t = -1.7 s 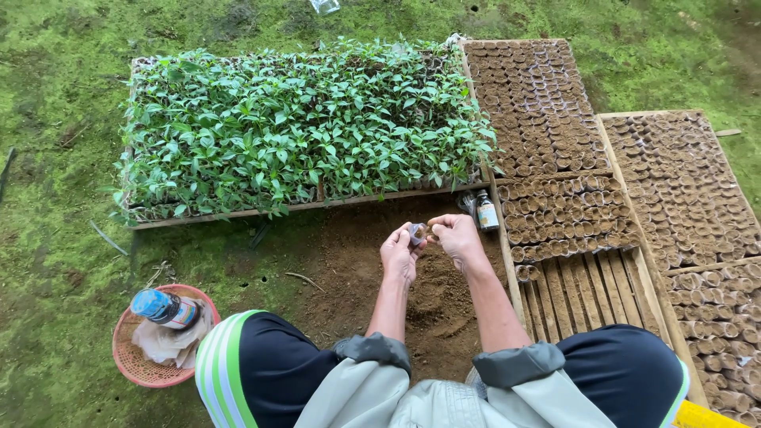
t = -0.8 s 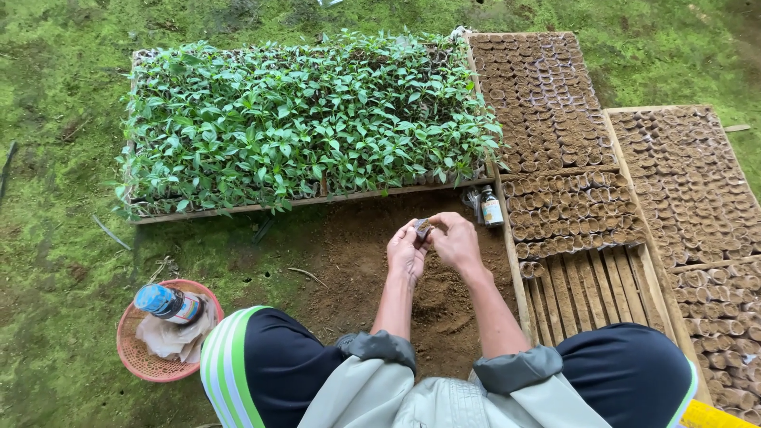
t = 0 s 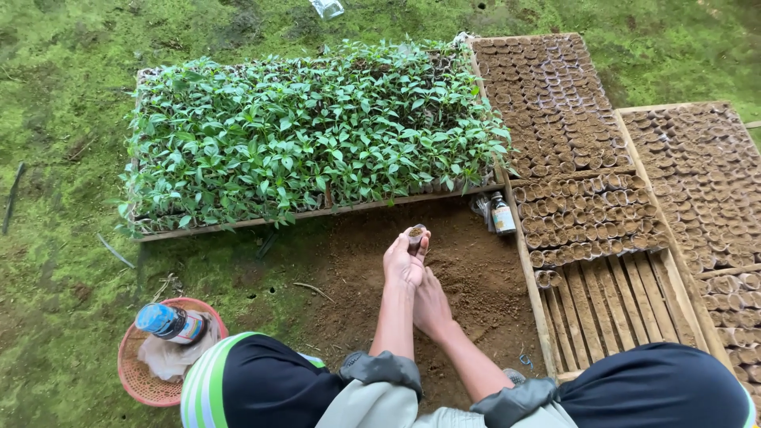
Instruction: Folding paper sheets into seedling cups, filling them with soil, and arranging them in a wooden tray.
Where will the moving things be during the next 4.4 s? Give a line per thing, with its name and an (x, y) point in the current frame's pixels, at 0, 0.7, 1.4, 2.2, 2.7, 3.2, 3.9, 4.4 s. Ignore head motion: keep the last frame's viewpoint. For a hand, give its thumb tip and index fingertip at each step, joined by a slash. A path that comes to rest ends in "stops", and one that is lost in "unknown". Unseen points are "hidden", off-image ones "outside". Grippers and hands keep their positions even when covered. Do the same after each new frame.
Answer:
small translucent seedling cup: (416, 238) (437, 230) (443, 228) (428, 225) (438, 223) (443, 226) (454, 233) (536, 198)
left hand: (401, 233)/(410, 229) (422, 223)/(430, 216) (430, 223)/(435, 216) (414, 220)/(422, 215) (424, 221)/(427, 212) (427, 221)/(430, 212) (443, 225)/(450, 218) (526, 185)/(538, 179)
right hand: (413, 291)/(410, 273) (460, 230)/(459, 223) (456, 221)/(447, 215) (424, 291)/(422, 284) (452, 215)/(450, 207) (452, 216)/(449, 209) (453, 227)/(459, 230) (540, 196)/(542, 198)

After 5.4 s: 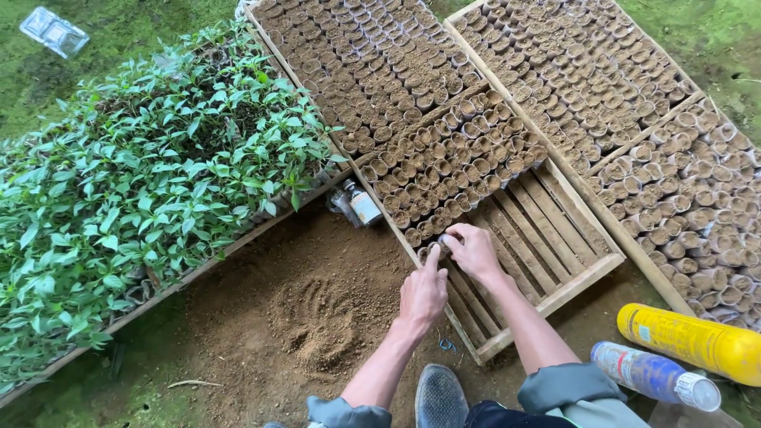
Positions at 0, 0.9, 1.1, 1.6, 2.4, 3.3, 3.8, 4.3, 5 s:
left hand: (447, 271)/(443, 246) (333, 306)/(332, 294) (287, 327)/(286, 317) (300, 321)/(301, 314) (454, 268)/(457, 258) (409, 282)/(414, 275) (314, 315)/(313, 307) (299, 295)/(296, 288) (333, 276)/(324, 269)
right hand: (445, 238)/(445, 233) (366, 288)/(362, 279) (331, 331)/(319, 308) (337, 327)/(335, 318) (451, 239)/(450, 230) (428, 245)/(428, 241) (355, 267)/(358, 264) (341, 229)/(346, 231) (346, 279)/(346, 280)

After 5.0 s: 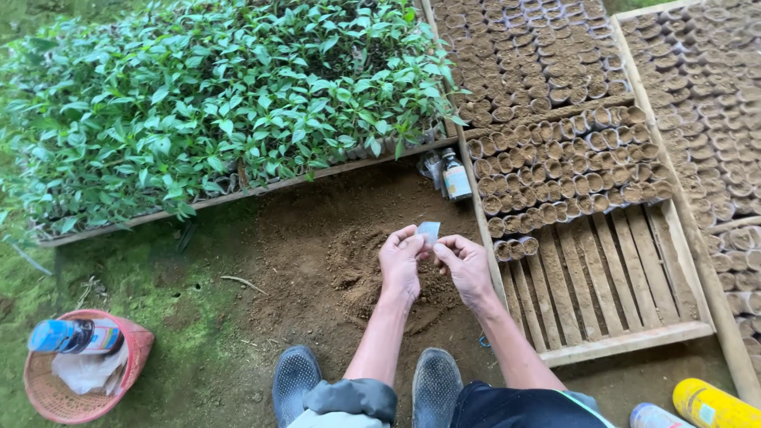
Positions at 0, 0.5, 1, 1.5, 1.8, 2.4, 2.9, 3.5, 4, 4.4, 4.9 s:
small translucent seedling cup: (428, 234) (454, 247) (474, 248) (480, 244) (478, 242) (448, 250) (352, 245) (383, 236) (398, 235) (406, 230) (409, 229)
left hand: (422, 237)/(413, 227) (446, 244)/(435, 226) (463, 243)/(455, 227) (477, 253)/(478, 243) (475, 256)/(470, 241) (439, 249)/(441, 254) (350, 249)/(354, 250) (377, 240)/(379, 244) (400, 241)/(401, 243) (410, 238)/(412, 241) (415, 235)/(417, 236)
right hand: (435, 244)/(433, 245) (453, 239)/(451, 239) (483, 244)/(479, 249) (483, 243)/(484, 245) (477, 249)/(478, 246) (453, 253)/(453, 248) (354, 313)/(354, 277) (388, 238)/(394, 237) (420, 235)/(419, 229) (418, 233)/(413, 224) (428, 231)/(419, 220)

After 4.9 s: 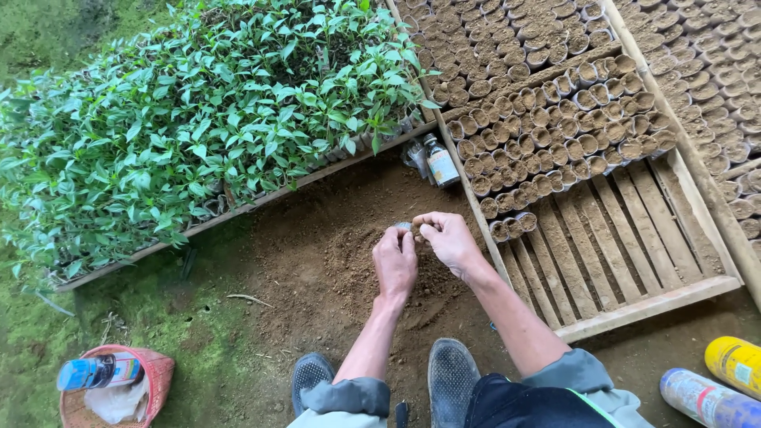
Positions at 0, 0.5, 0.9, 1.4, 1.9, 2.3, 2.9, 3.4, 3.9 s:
small translucent seedling cup: (403, 229) (410, 226) (417, 233) (419, 232) (419, 230) (417, 230) (415, 235) (416, 239) (402, 247)
left hand: (410, 234)/(413, 235) (408, 233)/(413, 235) (411, 241)/(412, 243) (419, 237)/(424, 237) (422, 235)/(427, 234) (420, 236)/(427, 235) (420, 238)/(426, 239) (409, 235)/(414, 234) (396, 235)/(398, 230)
right hand: (422, 229)/(413, 219) (415, 228)/(416, 224) (423, 233)/(421, 233) (427, 230)/(423, 229) (428, 226)/(423, 222) (427, 229)/(416, 227) (432, 239)/(423, 234) (420, 246)/(418, 242) (410, 245)/(411, 238)

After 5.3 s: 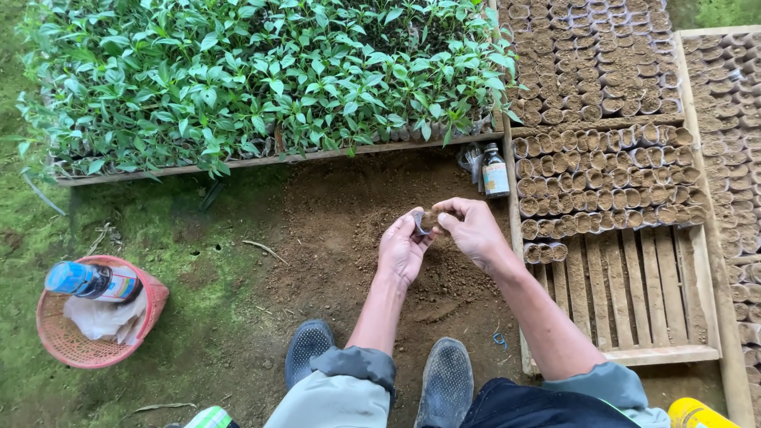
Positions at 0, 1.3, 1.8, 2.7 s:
small translucent seedling cup: (423, 222) (405, 227) (409, 228) (436, 235)
left hand: (408, 216)/(416, 208) (392, 221)/(406, 216) (395, 219)/(409, 214) (425, 226)/(434, 220)
right hand: (442, 218)/(435, 206) (431, 248)/(430, 227) (445, 241)/(442, 235) (438, 231)/(443, 221)

